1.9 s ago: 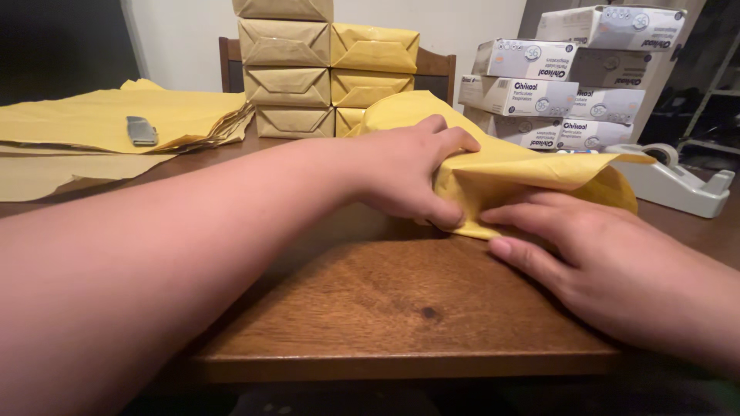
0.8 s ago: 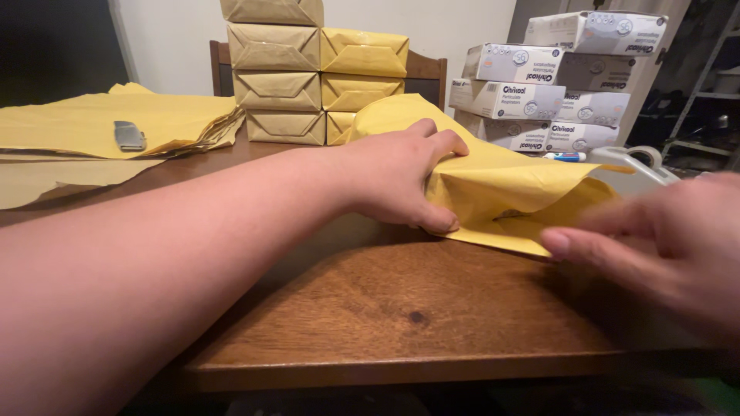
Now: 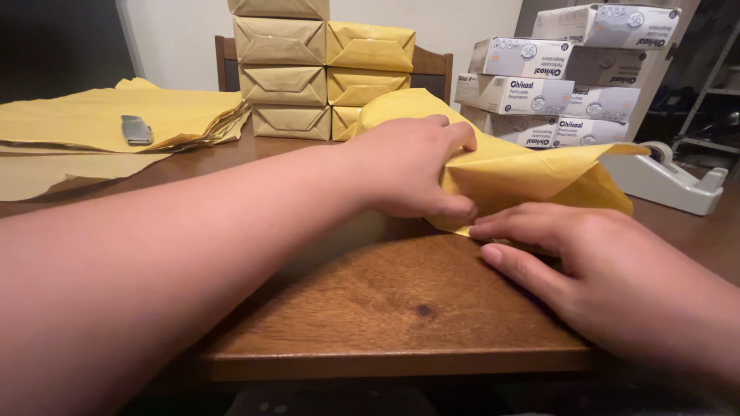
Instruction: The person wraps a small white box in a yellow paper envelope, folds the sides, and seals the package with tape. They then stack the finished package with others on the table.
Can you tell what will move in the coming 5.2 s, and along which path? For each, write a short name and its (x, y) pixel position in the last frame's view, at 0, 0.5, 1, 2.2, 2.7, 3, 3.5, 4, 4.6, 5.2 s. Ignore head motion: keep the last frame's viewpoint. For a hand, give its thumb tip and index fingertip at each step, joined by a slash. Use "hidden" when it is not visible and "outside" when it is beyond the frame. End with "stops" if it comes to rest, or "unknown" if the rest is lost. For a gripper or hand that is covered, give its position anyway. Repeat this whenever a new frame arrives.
box wrapped in yellow paper: (476, 159) (476, 152) (464, 142) (472, 157) (471, 161) (469, 160) (467, 160) (471, 157) (475, 155) (462, 152)
left hand: (466, 213)/(466, 147) (491, 186)/(518, 147) (533, 181)/(567, 140) (459, 224)/(500, 146) (447, 226)/(500, 146) (446, 227)/(500, 146) (442, 226)/(497, 146) (445, 225)/(498, 147) (448, 224)/(502, 141) (428, 222)/(483, 142)
right hand: (492, 259)/(478, 240) (471, 251)/(479, 236) (483, 257)/(478, 245) (474, 259)/(471, 240) (528, 267)/(513, 260) (523, 251)/(518, 249) (539, 257)/(529, 258) (531, 271)/(530, 268) (493, 280)/(474, 244) (468, 275)/(453, 244)

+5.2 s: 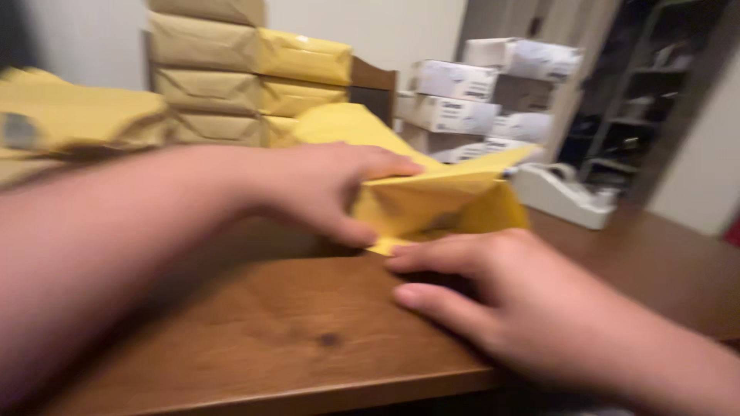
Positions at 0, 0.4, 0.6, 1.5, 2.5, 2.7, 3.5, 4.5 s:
box wrapped in yellow paper: (399, 176) (403, 180) (412, 181) (419, 177) (421, 174) (422, 171) (419, 172) (412, 172)
left hand: (369, 245)/(421, 165) (371, 247)/(423, 172) (394, 246)/(441, 167) (393, 242)/(439, 164) (424, 194)/(428, 164) (429, 196)/(430, 165) (416, 207)/(431, 163) (412, 207)/(430, 164)
right hand: (406, 300)/(394, 267) (419, 301)/(405, 272) (445, 295)/(428, 266) (582, 206)/(592, 212) (488, 194)/(460, 141) (477, 202)/(452, 143) (475, 211)/(444, 144) (484, 196)/(451, 123)

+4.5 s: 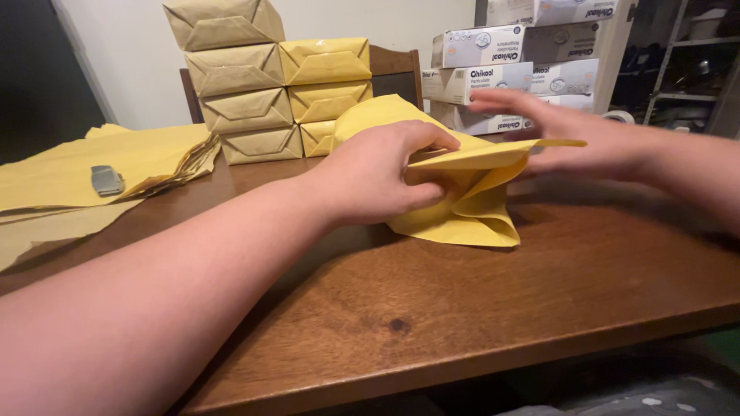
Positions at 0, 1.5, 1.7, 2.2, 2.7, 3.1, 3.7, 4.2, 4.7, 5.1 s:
box wrapped in yellow paper: (434, 157) (430, 156) (427, 163) (418, 151) (420, 147) (411, 148) (407, 145) (404, 146) (420, 152) (419, 151)
left hand: (437, 193)/(451, 146) (440, 206)/(469, 130) (431, 158)/(422, 115) (510, 234)/(471, 251) (522, 238)/(509, 187) (519, 208)/(489, 234) (478, 221)/(443, 197) (465, 228)/(459, 229) (401, 198)/(384, 112) (410, 216)/(406, 148)
right hand: (512, 171)/(468, 99) (479, 204)/(449, 111) (478, 199)/(441, 136) (486, 198)/(442, 134) (506, 170)/(454, 130) (504, 172)/(448, 133) (483, 170)/(446, 134) (471, 186)/(441, 135) (478, 206)/(450, 136) (457, 211)/(445, 128)

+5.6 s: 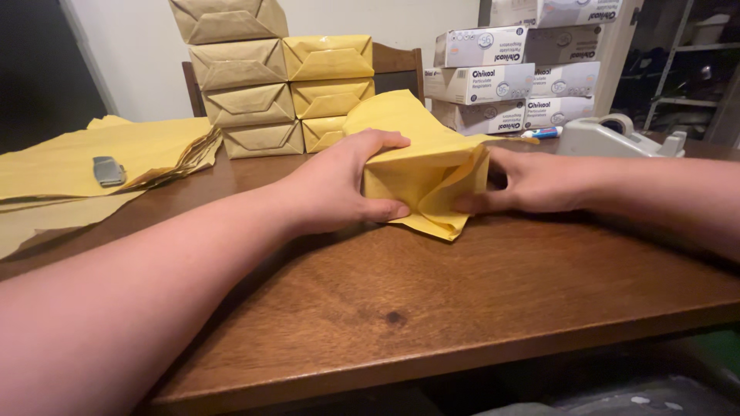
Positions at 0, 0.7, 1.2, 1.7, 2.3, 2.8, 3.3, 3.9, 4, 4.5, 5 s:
left hand: (401, 213)/(404, 143) (411, 225)/(398, 134) (416, 230)/(394, 134) (405, 199)/(411, 140) (393, 172)/(431, 142) (397, 173)/(435, 148) (398, 174)/(441, 147) (401, 179)/(446, 151) (403, 177)/(449, 150) (425, 208)/(456, 140) (423, 184)/(461, 140)
right hand: (453, 213)/(458, 161) (463, 230)/(469, 174) (455, 236)/(470, 174) (489, 217)/(508, 141) (499, 181)/(439, 135) (485, 171)/(442, 148) (589, 96)/(557, 79) (487, 140)/(484, 175) (490, 145)/(488, 173) (491, 153)/(496, 165) (476, 160)/(458, 197)

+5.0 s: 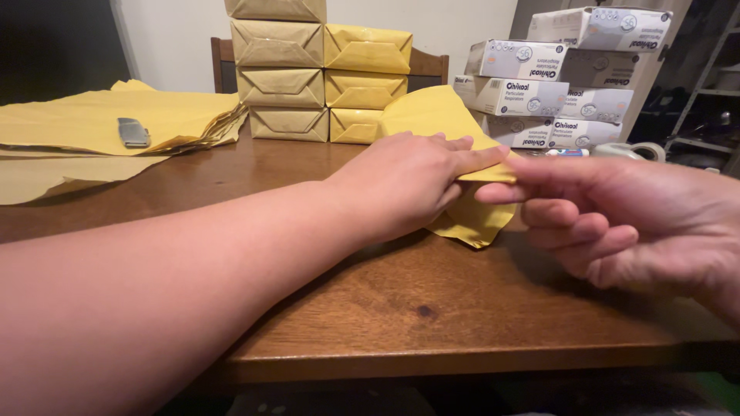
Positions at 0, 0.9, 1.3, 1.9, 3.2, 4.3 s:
left hand: (457, 184)/(502, 147) (443, 200)/(505, 161) (470, 180)/(480, 135) (450, 212)/(469, 150) (488, 250)/(482, 237) (484, 220)/(484, 207)
right hand: (517, 167)/(491, 201) (520, 189)/(526, 200) (495, 201)/(513, 219) (495, 177)/(526, 122) (487, 212)/(481, 141) (506, 224)/(496, 212)

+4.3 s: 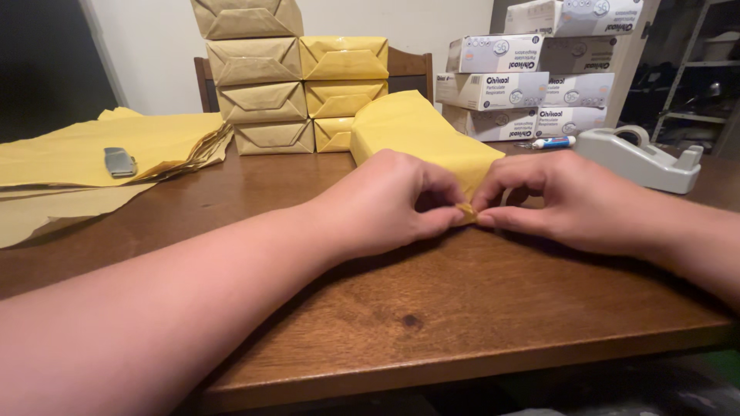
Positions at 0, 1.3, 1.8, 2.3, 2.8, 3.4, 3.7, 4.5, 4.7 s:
left hand: (459, 222)/(459, 209) (444, 214)/(441, 220) (427, 197)/(457, 149) (438, 207)/(456, 152) (435, 201)/(454, 151) (444, 200)/(426, 187) (441, 196)/(412, 201) (435, 209)/(416, 196) (435, 203)/(418, 197)
right hand: (483, 223)/(473, 212) (472, 225)/(459, 205) (468, 211)/(464, 197) (462, 202)/(464, 190) (472, 192)/(484, 195) (465, 195)/(472, 196) (467, 197)/(474, 191) (453, 206)/(457, 192) (458, 211)/(462, 191)

